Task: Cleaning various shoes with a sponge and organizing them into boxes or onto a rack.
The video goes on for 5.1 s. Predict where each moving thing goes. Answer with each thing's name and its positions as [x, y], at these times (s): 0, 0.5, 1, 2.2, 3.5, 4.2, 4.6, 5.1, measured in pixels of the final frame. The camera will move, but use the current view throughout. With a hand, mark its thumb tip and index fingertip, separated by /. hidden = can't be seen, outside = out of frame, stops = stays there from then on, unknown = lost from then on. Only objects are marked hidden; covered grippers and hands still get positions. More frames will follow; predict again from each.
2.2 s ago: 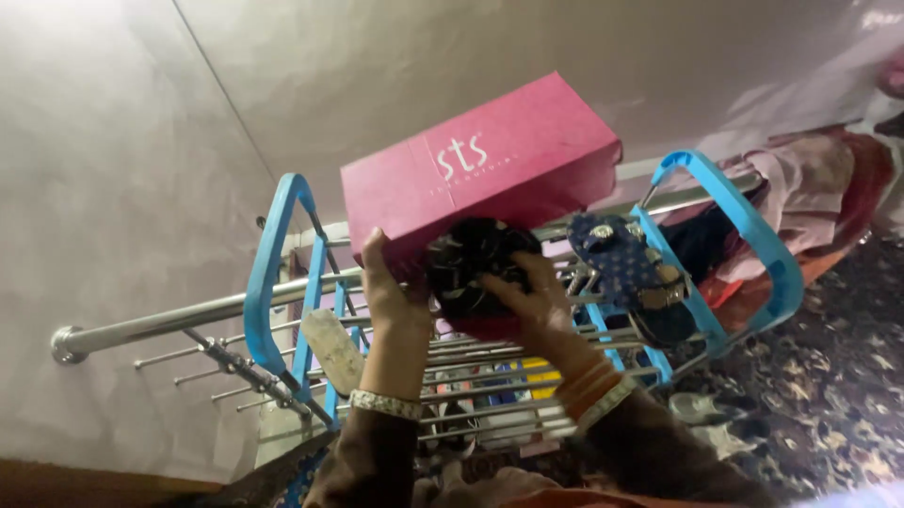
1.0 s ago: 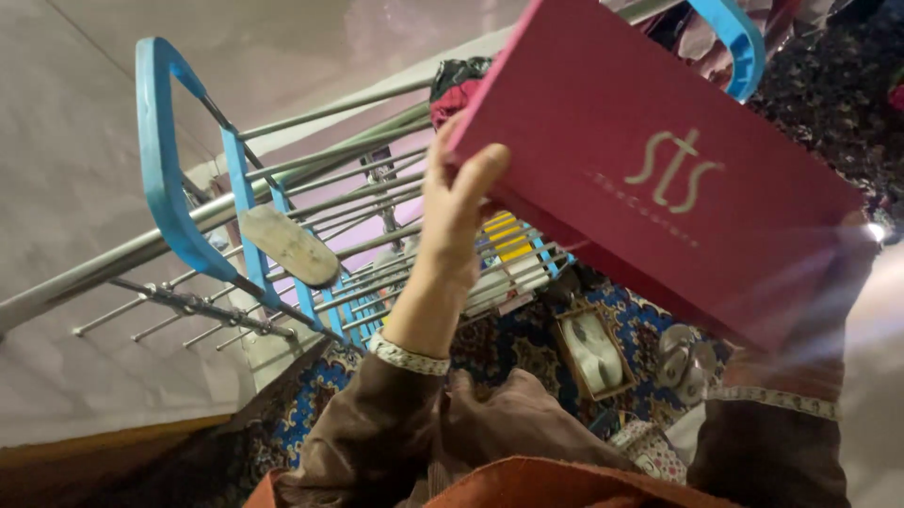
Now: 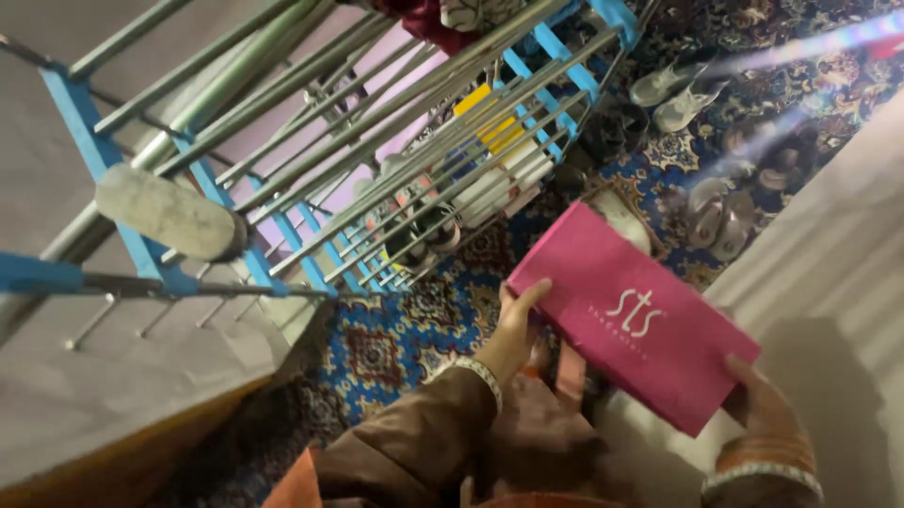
pink 'sts' shoe box: [633, 316] [575, 254] [555, 170] [544, 131] [540, 121] stops
open cardboard box with white shoes: [619, 219] [619, 219] [619, 219] [619, 219] [611, 265] [653, 254] [724, 204] [718, 167]
left hand: [547, 277]/[523, 263] [542, 247]/[521, 234] [539, 206]/[521, 196] [531, 176]/[494, 176] [601, 279]/[595, 280] [645, 271]/[615, 247] [704, 217]/[672, 179] [656, 190]/[627, 149]
right hand: [731, 345]/[718, 341] [631, 305]/[632, 294] [604, 214]/[601, 212] [593, 163]/[617, 159] [632, 311]/[631, 315] [647, 324]/[640, 335] [698, 322]/[691, 322] [778, 275]/[754, 252]

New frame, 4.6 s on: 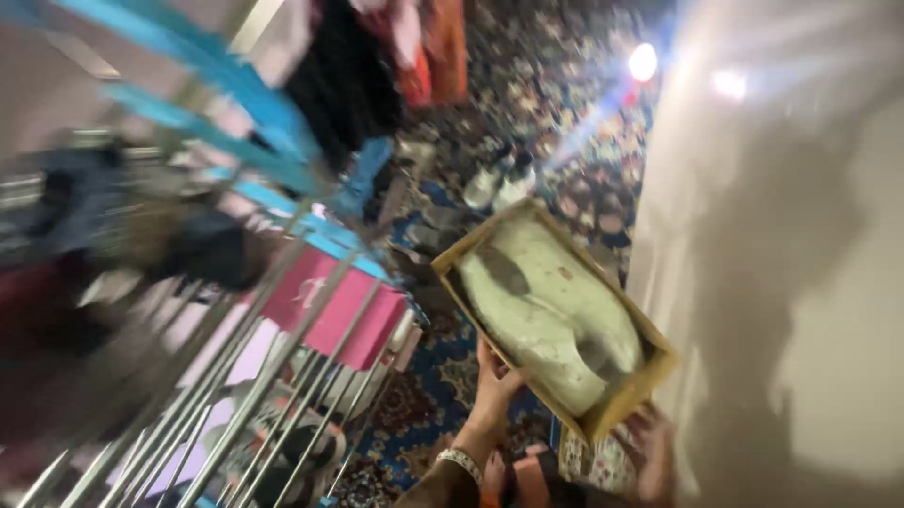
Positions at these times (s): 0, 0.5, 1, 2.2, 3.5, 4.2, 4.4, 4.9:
open cardboard box with white shoes: [554, 319] [498, 328] [445, 474] [248, 394] [239, 403] stops
left hand: [527, 368]/[484, 322] [420, 417]/[389, 347] outside/[381, 476] [302, 466]/[287, 451] [349, 435]/[338, 425] [490, 342]/[494, 340] [495, 336]/[500, 335] [506, 318]/[507, 319]
right hand: [611, 443]/[608, 437] [637, 410]/[605, 373] outside/[536, 506] [337, 411]/[372, 363] [357, 401]/[365, 389] [518, 339]/[511, 333] [528, 334]/[521, 329] [533, 338]/[531, 333]

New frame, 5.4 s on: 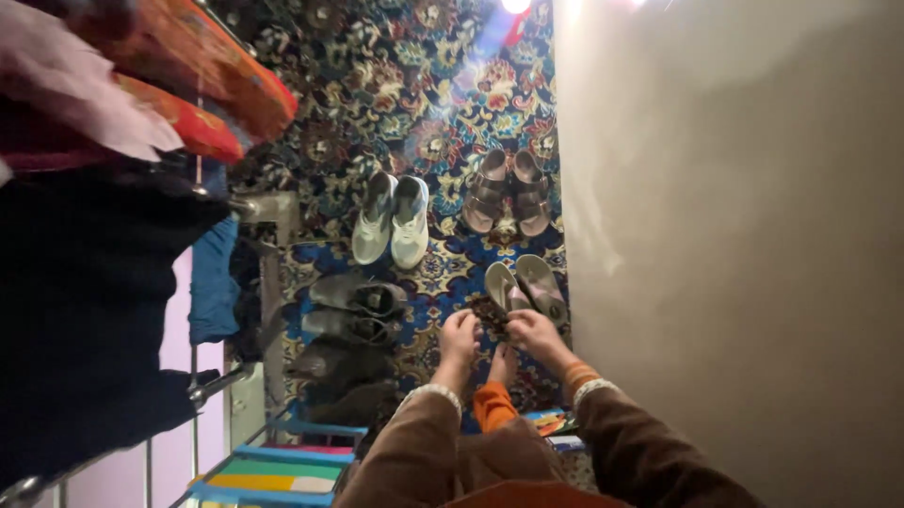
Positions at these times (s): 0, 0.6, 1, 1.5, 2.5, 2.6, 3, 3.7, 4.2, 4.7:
brown two-strap buckle sandal: [530, 193] [530, 193] [530, 193] [505, 177] [432, 451] [435, 467] outside outside outside [461, 454]
brown two-strap buckle sandal: [487, 192] [487, 192] [487, 192] [476, 190] [410, 356] [409, 373] [464, 441] [490, 487] [489, 474] [455, 417]
pair of taupe flip-flops with pink straps: [525, 289] [547, 294] [538, 274] [540, 286] [536, 279] [533, 295] [559, 395] [583, 467] [547, 441] [534, 429]
left hand: [473, 316]/[474, 313] [492, 244]/[478, 217] [506, 199]/[493, 169] [515, 216]/[503, 214] [429, 358]/[437, 353] [430, 374]/[442, 368] [478, 441]/[489, 438] [495, 500]/[500, 496] [499, 487]/[500, 489] [476, 444]/[457, 445]
right hand: [512, 325]/[507, 318] [556, 312]/[567, 309] [540, 283]/[542, 287] [548, 284]/[541, 291] [549, 279]/[539, 280] [548, 296]/[532, 294] [572, 391]/[548, 386] [621, 479]/[603, 475] [566, 444]/[556, 444] [532, 427]/[530, 421]

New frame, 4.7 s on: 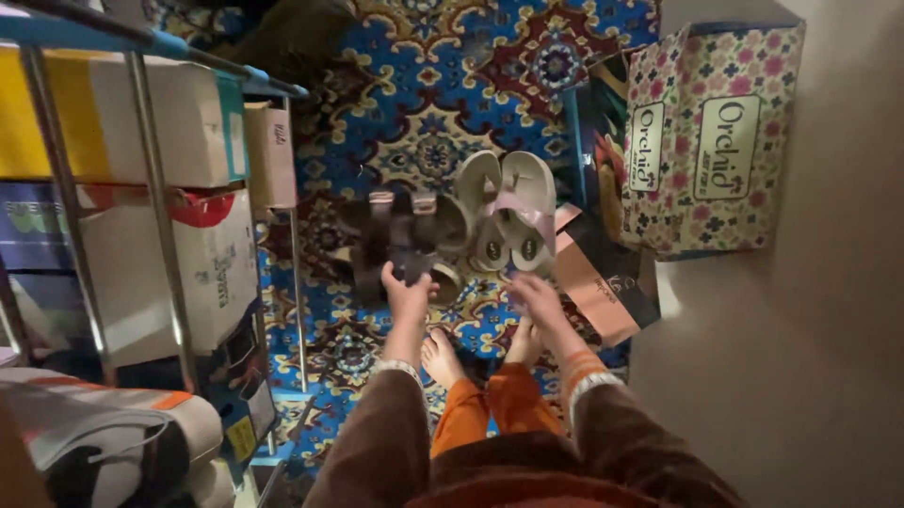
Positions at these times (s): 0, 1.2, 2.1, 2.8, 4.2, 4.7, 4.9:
brown two-strap buckle sandal: [398, 278] outside outside outside hidden hidden hidden
brown two-strap buckle sandal: [407, 222] [403, 269] hidden hidden hidden hidden hidden
left hand: [425, 270]/[396, 261] [369, 478]/[374, 477] outside unknown
right hand: [518, 278]/[514, 269] [429, 295]/[427, 290] unknown

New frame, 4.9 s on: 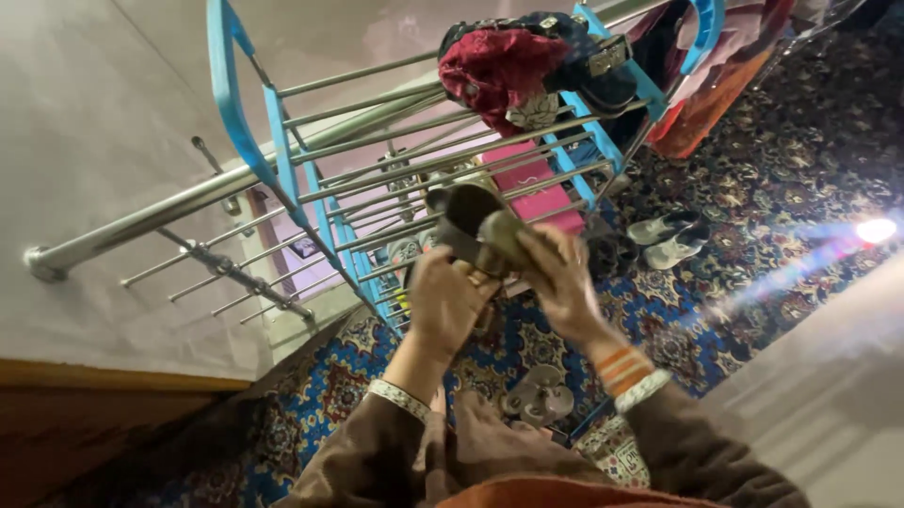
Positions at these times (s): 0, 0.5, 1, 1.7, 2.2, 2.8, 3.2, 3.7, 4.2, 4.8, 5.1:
brown two-strap buckle sandal: [466, 247] [512, 253] [539, 252] [506, 224] [505, 247] [534, 289] [539, 290] [533, 273] [508, 244] [487, 276] [520, 284]
oval cream shoe brush: [511, 243] [555, 246] [592, 243] [532, 281] [536, 294] [589, 227] [609, 224] [613, 204] [562, 287] [579, 307] [581, 319]
left hand: [465, 256]/[479, 231] [443, 222]/[497, 205] [478, 222]/[474, 217] [477, 249]/[520, 240] [471, 265]/[495, 252] [484, 283]/[533, 288] [487, 284]/[528, 295] [490, 272]/[526, 276] [493, 276]/[501, 254] [477, 293]/[481, 271] [520, 298]/[513, 284]
right hand: [523, 272]/[522, 236] [546, 280]/[561, 227] [575, 268]/[580, 245] [536, 308]/[547, 266] [539, 318]/[548, 290] [600, 264]/[610, 223] [617, 268]/[610, 237] [620, 243]/[606, 214] [544, 303]/[550, 272] [586, 320]/[577, 315] [549, 342]/[557, 311]

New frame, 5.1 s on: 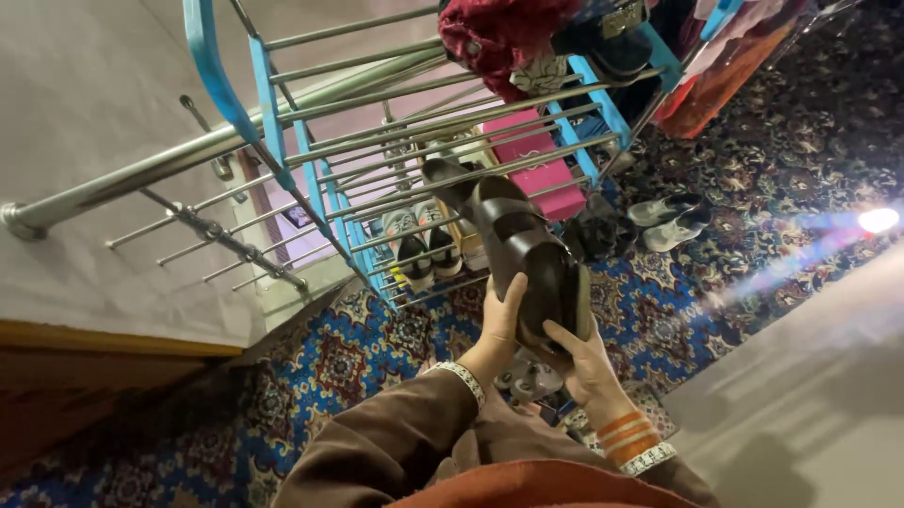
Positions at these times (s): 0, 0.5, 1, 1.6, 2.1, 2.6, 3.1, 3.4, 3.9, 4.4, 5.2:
brown two-strap buckle sandal: [523, 261] [573, 201] [616, 240] [598, 188] [594, 182] [584, 177] [565, 151] stops
brown two-strap buckle sandal: [455, 186] [455, 186] [455, 186] [455, 186] [526, 165] [515, 174] [535, 217] [540, 232] [560, 252] [534, 236] [533, 208]
oval cream shoe brush: [581, 301] [627, 240] [668, 289] [638, 214] [636, 203] [620, 193] [622, 225] [563, 219] [591, 199] [535, 236] [505, 240]
left hand: [521, 275]/[514, 261] [491, 268]/[498, 273] [502, 252]/[505, 257] [535, 244]/[523, 248] [527, 238]/[520, 244] [503, 255]/[499, 252] [488, 293]/[482, 267] [492, 302]/[490, 266] [495, 296]/[498, 256] [486, 289]/[486, 253] [485, 264]/[475, 237]
right hand: [548, 321]/[558, 291] [589, 264]/[620, 235] [636, 315]/[661, 277] [609, 232]/[641, 199] [604, 224]/[638, 198] [596, 194]/[632, 193] [623, 235]/[631, 220] [567, 245]/[576, 209] [597, 222]/[594, 190] [550, 259]/[534, 232] [526, 253]/[509, 229]

